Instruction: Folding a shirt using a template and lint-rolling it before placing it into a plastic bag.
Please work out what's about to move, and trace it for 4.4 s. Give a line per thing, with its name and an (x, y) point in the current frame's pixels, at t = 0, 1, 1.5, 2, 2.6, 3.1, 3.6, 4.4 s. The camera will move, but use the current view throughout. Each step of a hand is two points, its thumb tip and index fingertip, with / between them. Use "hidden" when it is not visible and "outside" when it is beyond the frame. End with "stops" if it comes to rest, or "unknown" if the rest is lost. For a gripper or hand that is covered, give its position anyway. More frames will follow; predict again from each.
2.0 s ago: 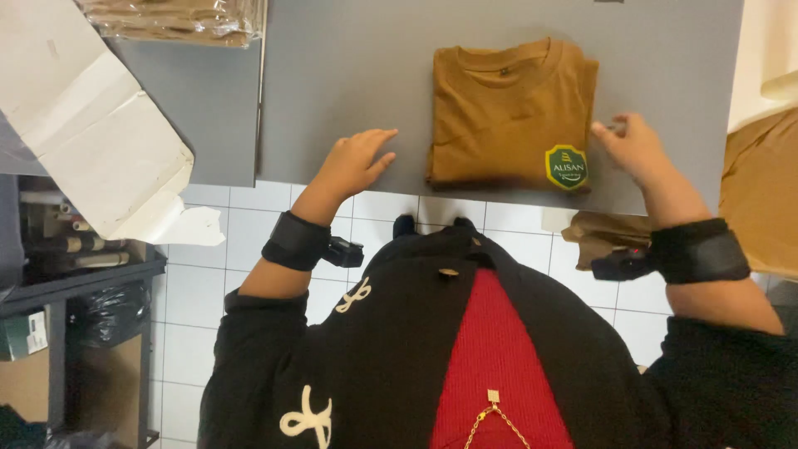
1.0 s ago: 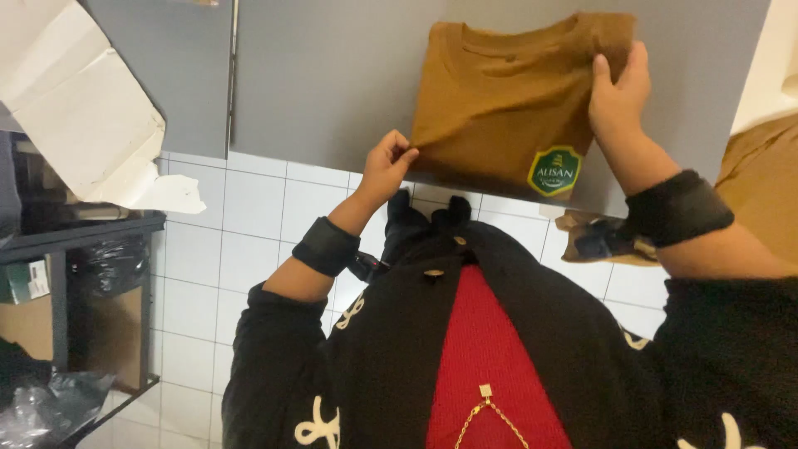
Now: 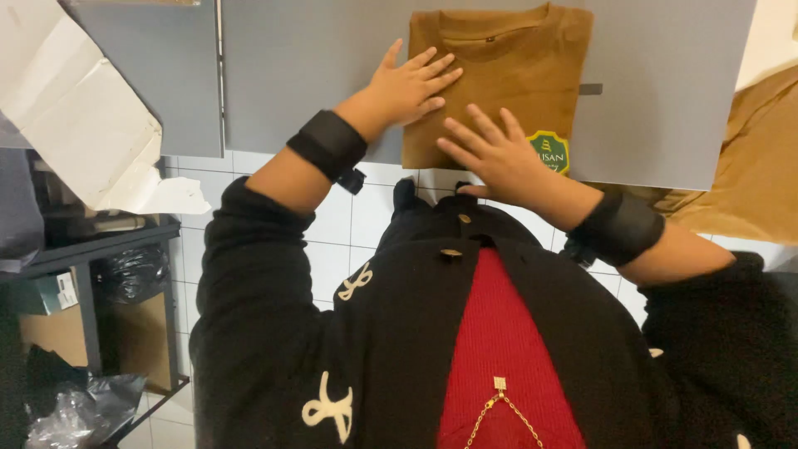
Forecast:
folded brown T-shirt with green logo: (495, 90) (558, 91) (576, 120) (594, 148) (592, 127) (586, 111) (551, 67) (543, 92)
clear plastic bag: hidden hidden hidden outside outside outside outside (264, 132)
left hand: (439, 103)/(457, 69) (196, 127)/(181, 118) (34, 73)/(22, 53) outside outside unknown
right hand: (464, 188)/(445, 138) (501, 161)/(505, 127) unknown

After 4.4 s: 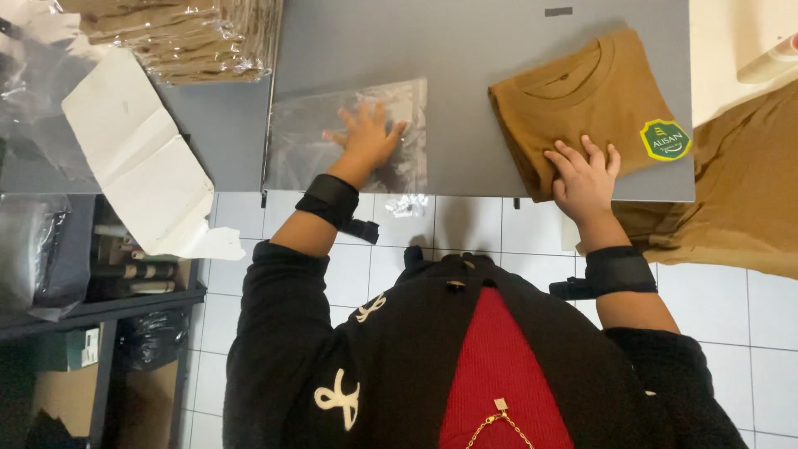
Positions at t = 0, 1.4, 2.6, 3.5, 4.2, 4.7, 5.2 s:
folded brown T-shirt with green logo: (589, 115) (542, 173) (538, 159) (538, 175) (508, 157) (544, 202) (549, 196)
clear plastic bag: (349, 140) (369, 91) (369, 91) (370, 99) (422, 96) (415, 90) (472, 93)
left hand: (405, 127)/(381, 102) (429, 194)/(474, 151) (503, 133)/(498, 127) (384, 141)/(381, 137) (441, 113)/(444, 106) (426, 118)/(438, 100) (455, 142)/(468, 117)
right hand: (562, 177)/(549, 153) (558, 236)/(548, 222) (594, 149)/(584, 134) (540, 173)/(554, 164) (516, 159)/(529, 145) (556, 206)/(568, 195) (566, 206)/(580, 198)

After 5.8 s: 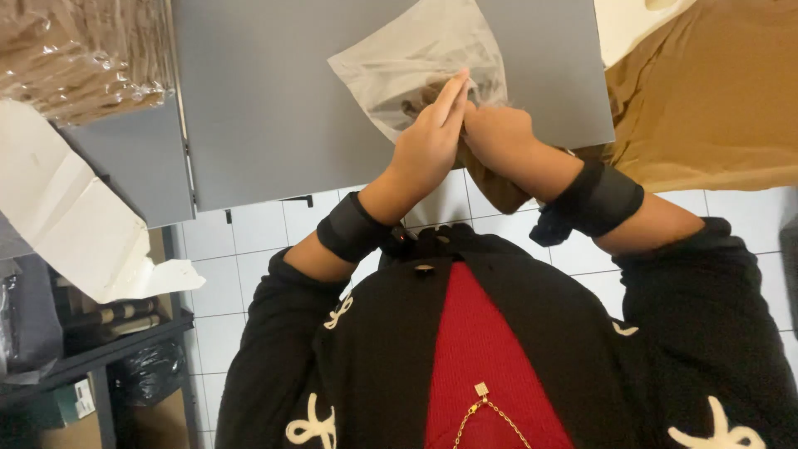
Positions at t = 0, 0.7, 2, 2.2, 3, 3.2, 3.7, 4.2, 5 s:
folded brown T-shirt with green logo: (471, 140) (432, 119) (479, 136) (485, 133) (491, 134) (485, 132) (487, 136) (553, 60) (464, 9)
clear plastic bag: (426, 69) (395, 67) (420, 111) (432, 103) (433, 113) (434, 117) (415, 123) (453, 99) (465, 18)
left hand: (459, 121)/(466, 82) (437, 139)/(453, 99) (405, 180)/(406, 173) (369, 159)/(375, 117) (349, 191)/(343, 131) (377, 197)/(378, 124) (471, 198)/(492, 178) (480, 61)/(494, 27) outside
right hand: (467, 133)/(475, 129) (449, 139)/(435, 108) (466, 134)/(466, 76) (476, 115)/(478, 86) (483, 167)/(453, 143) (500, 184)/(478, 163) (555, 167)/(569, 127) (528, 145)/(548, 98) outside

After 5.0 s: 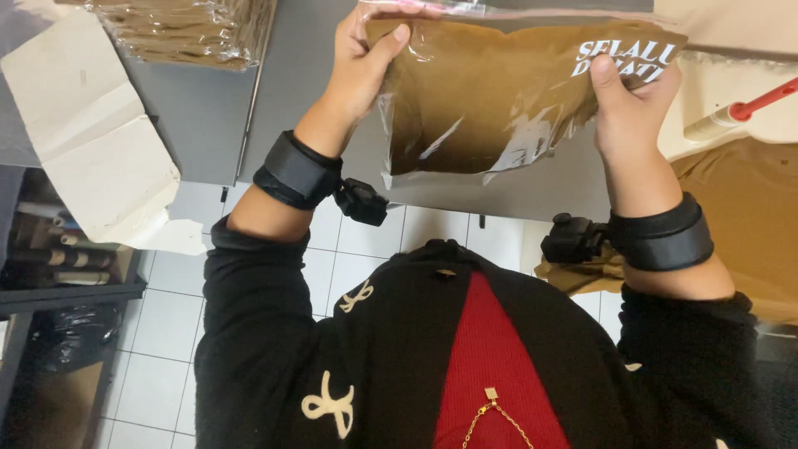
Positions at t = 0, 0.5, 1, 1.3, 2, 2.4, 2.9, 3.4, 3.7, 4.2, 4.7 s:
folded brown T-shirt with green logo: (505, 87) (454, 110) (469, 85) (444, 120) (449, 124) (456, 127) (456, 127) (470, 111) (481, 114) (480, 124) (487, 122)
clear plastic bag: (499, 94) (459, 86) (483, 87) (453, 143) (445, 157) (455, 161) (479, 157) (478, 142) (483, 140) (479, 145) (489, 139)
left hand: (409, 29)/(414, 13) (367, 1)/(375, 8) (387, 82)/(392, 76) (382, 212)/(395, 207) (358, 210)/(359, 212) (360, 212)/(361, 203) (403, 207)/(406, 208) (419, 179)/(419, 175) (421, 188)/(420, 185) (412, 188)/(410, 175) (425, 167)/(414, 153)
right hand: (601, 59)/(616, 34) (570, 44)/(574, 33) (562, 122)/(566, 121) (504, 221)/(496, 217) (498, 235)/(488, 229) (512, 239)/(510, 223) (535, 214)/(547, 198) (552, 173)/(548, 173) (542, 198)/(541, 192) (537, 184)/(532, 188) (543, 176)/(572, 160)

